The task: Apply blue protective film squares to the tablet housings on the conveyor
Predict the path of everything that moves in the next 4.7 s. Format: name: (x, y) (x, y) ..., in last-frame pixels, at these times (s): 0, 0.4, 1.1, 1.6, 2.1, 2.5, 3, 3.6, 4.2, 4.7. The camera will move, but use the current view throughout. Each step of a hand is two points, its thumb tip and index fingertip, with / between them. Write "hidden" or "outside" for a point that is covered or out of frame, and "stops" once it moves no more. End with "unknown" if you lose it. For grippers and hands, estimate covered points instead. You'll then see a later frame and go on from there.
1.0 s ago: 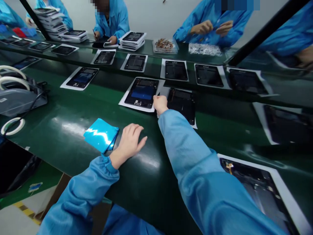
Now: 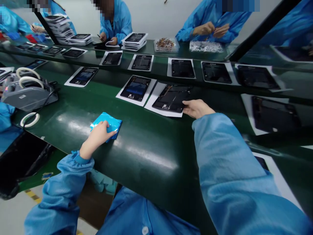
black tablet housing on white paper: (176, 129) (172, 144) (170, 151) (170, 151) (170, 151) (170, 151) (170, 151) (166, 154) (168, 152) (168, 151)
blue protective film square: (106, 124) (106, 126) (115, 160) (42, 196) (94, 183) (146, 156) (183, 140) (170, 150) (171, 156) (171, 156)
pale blue film backing sheet: hidden hidden (120, 152) (91, 177) hidden hidden hidden hidden hidden hidden
left hand: (113, 130)/(109, 129) (115, 132)/(108, 131) (104, 158)/(100, 164) (36, 197)/(29, 209) (90, 194)/(86, 201) (140, 149)/(139, 138) (155, 142)/(143, 141) (143, 165)/(139, 168) (147, 162)/(146, 163) (147, 162)/(145, 163)

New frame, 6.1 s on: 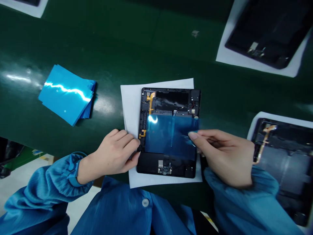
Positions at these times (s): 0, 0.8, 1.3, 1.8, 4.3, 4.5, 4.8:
black tablet housing on white paper: (169, 132) outside stops
black tablet housing on white paper: (267, 29) (267, 29) (267, 29) (267, 29) hidden (182, 8) (169, 102)
blue protective film square: (172, 136) (181, 140) outside stops
left hand: (136, 148)/(135, 147) (157, 134)/(181, 133) (138, 145)/(146, 102) (138, 144)/(146, 101) (119, 98)/(121, 93) (92, 107)/(82, 104) (86, 109)/(76, 109)
right hand: (187, 133)/(189, 135) (209, 124)/(203, 124) (148, 143)/(145, 120) (158, 154)/(154, 135) unknown

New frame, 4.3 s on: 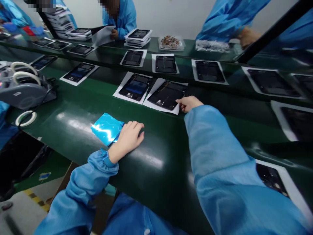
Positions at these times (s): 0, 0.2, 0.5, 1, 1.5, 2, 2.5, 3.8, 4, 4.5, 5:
black tablet housing on white paper: hidden (170, 98) (170, 138) (171, 160) (171, 160) (171, 160) (171, 160) (174, 155) stops
blue protective film square: (106, 128) (106, 128) (106, 127) (95, 142) (91, 217) (59, 216) (88, 197) (177, 159) stops
pale blue film backing sheet: hidden hidden hidden hidden (95, 222) (99, 182) hidden hidden hidden hidden hidden
left hand: (139, 132)/(140, 129) (120, 136)/(115, 133) (116, 136)/(110, 136) (99, 145)/(95, 149) (94, 222)/(90, 229) (58, 220)/(53, 233) (101, 222)/(105, 221) (155, 166)/(155, 166) stops

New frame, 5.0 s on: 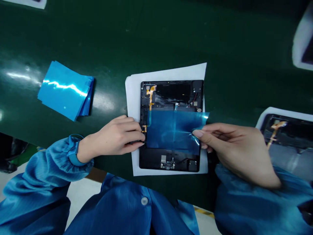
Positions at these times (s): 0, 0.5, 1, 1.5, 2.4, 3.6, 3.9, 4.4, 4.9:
black tablet housing on white paper: (171, 125) (171, 126) (170, 126) (168, 125) (168, 125) (167, 126) (171, 123) (151, 30) outside
blue protective film square: (176, 131) (174, 130) (172, 129) (170, 125) (167, 123) (166, 126) (170, 128) (149, 36) outside
left hand: (143, 141)/(143, 141) (142, 141)/(143, 141) (142, 141)/(142, 141) (153, 132)/(163, 127) (139, 141)/(143, 100) (154, 79)/(152, 74) (159, 71)/(158, 75) (96, 8)/outside (89, 76)/(67, 57)
right hand: (191, 131)/(193, 133) (189, 131)/(191, 133) (187, 129)/(190, 130) (195, 121)/(197, 117) (151, 148)/(147, 124) (197, 129)/(201, 118) (200, 135)/(202, 122) (172, 44)/(175, 67) (175, 17)/(180, 53)

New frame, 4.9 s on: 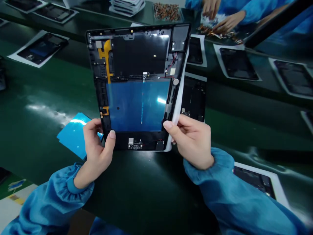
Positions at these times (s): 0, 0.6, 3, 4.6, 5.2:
black tablet housing on white paper: (137, 88) (138, 85) (98, 86) stops
black tablet housing on white paper: (193, 98) (193, 98) (164, 102) (170, 171) (170, 171)
blue protective film square: (137, 106) (137, 106) (98, 85) stops
blue protective film square: (76, 134) (76, 134) (81, 133) outside (109, 222)
left hand: (112, 132)/(102, 121) (112, 133)/(101, 122) (93, 141)/(81, 145) outside outside
right hand: (162, 122)/(166, 132) (163, 123)/(168, 136) (178, 110)/(179, 112) outside/(52, 228) outside

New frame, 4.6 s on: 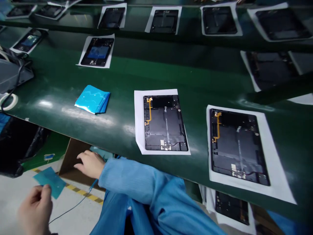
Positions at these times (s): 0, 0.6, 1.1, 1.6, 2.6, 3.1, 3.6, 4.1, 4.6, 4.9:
blue protective film square: (50, 182) (116, 138) (160, 128) (170, 121) (172, 124) (172, 124) (170, 124) stops
left hand: (60, 184)/(57, 194) (123, 156)/(126, 156) (142, 126)/(139, 127) (148, 129)/(147, 130) (149, 133)/(147, 134) stops
right hand: (72, 169)/(80, 165) (122, 151)/(122, 149) (169, 128)/(166, 129) (176, 118)/(184, 122) (178, 120)/(185, 128) (178, 119)/(185, 128) (175, 119)/(185, 129) (175, 120)/(184, 128) stops

